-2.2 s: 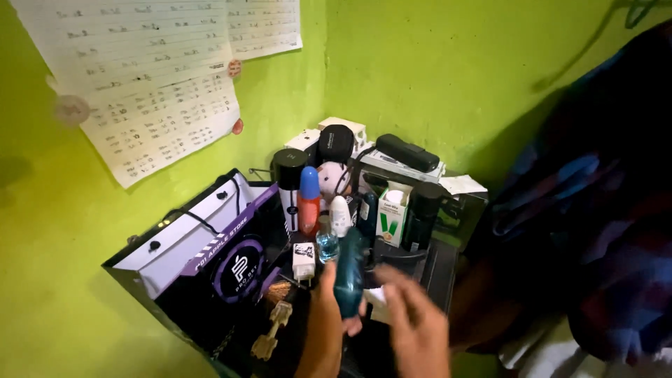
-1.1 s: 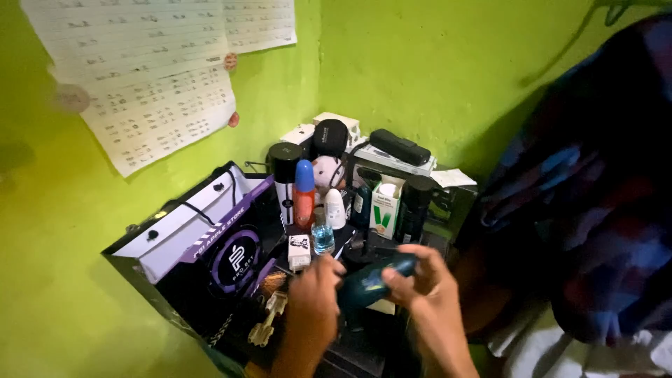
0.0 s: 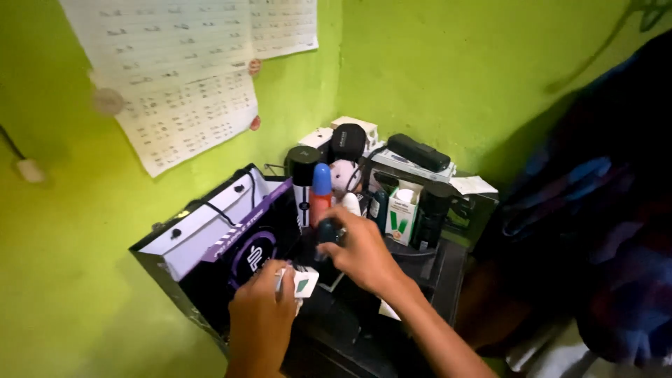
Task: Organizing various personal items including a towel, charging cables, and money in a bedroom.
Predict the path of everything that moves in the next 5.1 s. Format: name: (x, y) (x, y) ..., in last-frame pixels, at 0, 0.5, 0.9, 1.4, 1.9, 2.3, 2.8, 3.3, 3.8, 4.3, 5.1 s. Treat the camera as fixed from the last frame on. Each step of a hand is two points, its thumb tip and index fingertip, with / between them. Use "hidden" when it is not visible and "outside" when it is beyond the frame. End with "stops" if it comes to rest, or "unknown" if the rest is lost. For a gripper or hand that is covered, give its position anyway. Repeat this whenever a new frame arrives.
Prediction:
dark teal bottle: (329, 235) (308, 227) (304, 238) stops
white charger plug: (300, 282) (300, 295) (379, 315) outside outside outside outside outside outside hidden hidden
left hand: (288, 270)/(286, 268) (288, 279)/(284, 287) (378, 301)/(374, 302) outside outside outside outside outside outside unknown
right hand: (318, 250)/(324, 221) (310, 239)/(295, 214) (396, 296)/(405, 264) outside outside outside outside outside outside outside (387, 318)/(388, 309)

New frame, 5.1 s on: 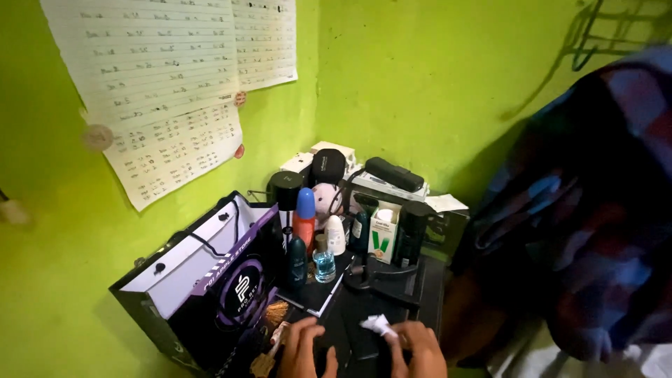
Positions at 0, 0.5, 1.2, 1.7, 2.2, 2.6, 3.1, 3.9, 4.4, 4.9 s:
beige toy race car: (271, 350) hidden hidden (280, 317) (280, 332) (285, 329) (279, 337) (270, 349) (279, 337) (285, 336)
white paper scrap: (378, 325) (371, 325) (320, 297) (319, 298) (319, 299) (368, 306) (382, 295) (364, 304) stops
thin black pen: hidden hidden hidden hidden hidden (327, 337) (343, 328) (370, 312) (368, 307) (364, 301)
left hand: (329, 354)/(321, 327) (313, 317)/(298, 295) (311, 317)/(304, 311) (308, 333)/(306, 333) (279, 368)/(279, 360) (269, 357)/(268, 350) (332, 274)/(334, 266) (256, 375)/(252, 362) (281, 360)/(268, 342) (295, 363)/(279, 332)
right hand: (391, 341)/(390, 332) (396, 333)/(379, 321) (321, 310)/(322, 294) (316, 304)/(320, 300) (324, 303)/(321, 299) (379, 317)/(365, 303) (386, 317)/(377, 298) (381, 329)/(390, 319) (349, 349)/(381, 310) (349, 337)/(386, 300)

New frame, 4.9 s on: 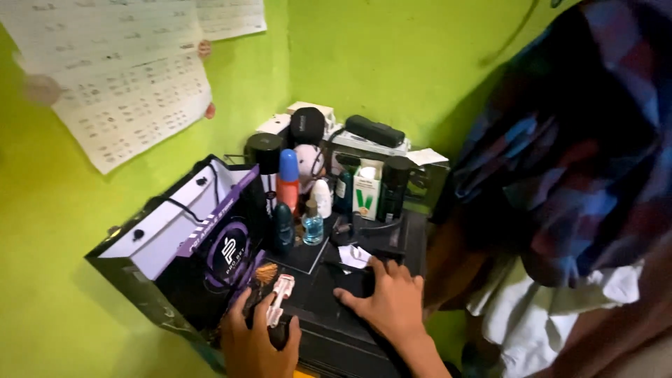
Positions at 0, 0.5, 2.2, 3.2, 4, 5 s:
white paper scrap: (354, 256) (358, 247) hidden hidden hidden outside
thin black pen: (354, 258) (351, 252) outside hidden hidden outside
black hand grip strengthener: (368, 235) (368, 235) (368, 235) (368, 235) (368, 235) outside
left hand: (290, 322)/(271, 296) (288, 320)/(275, 304) outside outside (357, 301)/(350, 292) outside
right hand: (342, 292)/(375, 255) (362, 266)/(376, 271) outside outside (416, 280)/(423, 256) outside

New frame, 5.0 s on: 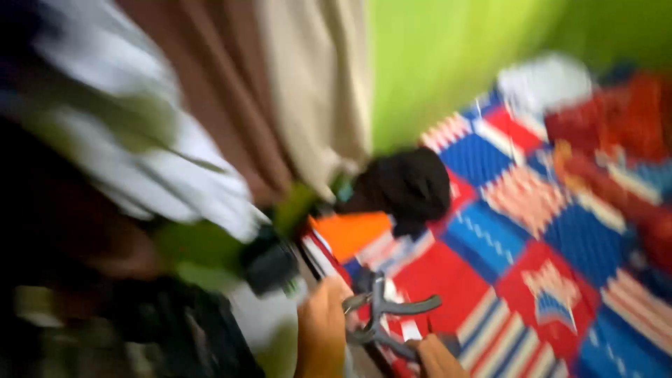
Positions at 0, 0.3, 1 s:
black hand grip strengthener: (384, 318) (446, 349) hidden
left hand: (334, 281)/(342, 288) (376, 322)/(379, 327) (353, 255)/(356, 254)
right hand: (409, 362)/(409, 342) outside/(450, 372) (388, 302)/(388, 278)

